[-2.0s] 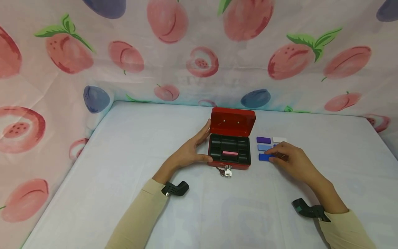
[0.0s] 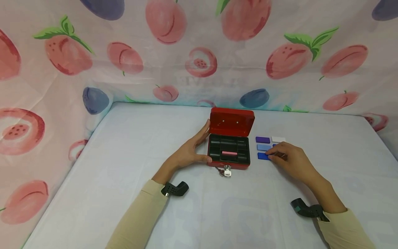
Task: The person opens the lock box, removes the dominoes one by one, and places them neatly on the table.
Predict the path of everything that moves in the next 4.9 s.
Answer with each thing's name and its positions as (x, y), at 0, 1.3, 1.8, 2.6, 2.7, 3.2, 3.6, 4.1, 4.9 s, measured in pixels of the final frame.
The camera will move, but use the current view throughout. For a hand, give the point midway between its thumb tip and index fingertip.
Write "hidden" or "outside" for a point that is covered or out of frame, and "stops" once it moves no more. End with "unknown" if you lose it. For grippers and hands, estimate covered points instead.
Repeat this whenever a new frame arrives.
right hand: (269, 157) (269, 157) (270, 155) (253, 147) (250, 146) (236, 154) (232, 156) stops

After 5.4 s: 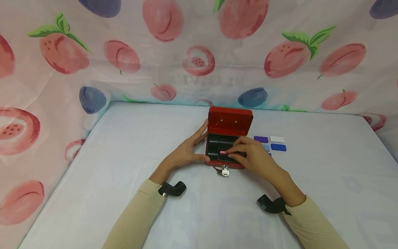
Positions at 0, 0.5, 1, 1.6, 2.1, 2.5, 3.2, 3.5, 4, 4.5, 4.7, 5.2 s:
pink domino: (226, 152) (226, 154) (226, 153) (226, 153) (227, 151) (231, 148) (233, 146) (234, 147) (233, 148) (234, 147) (236, 146) (254, 147)
right hand: (229, 156) (229, 156) (229, 155) (230, 156) (231, 151) (235, 148) (238, 148) (239, 148) (237, 149) (238, 148) (241, 147) (259, 148)

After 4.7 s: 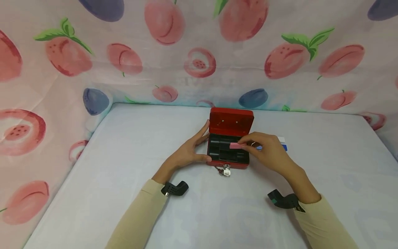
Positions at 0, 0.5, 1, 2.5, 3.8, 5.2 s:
pink domino: (237, 146) (255, 148) (269, 149) (283, 157) stops
right hand: (242, 147) (260, 149) (275, 149) (286, 157) stops

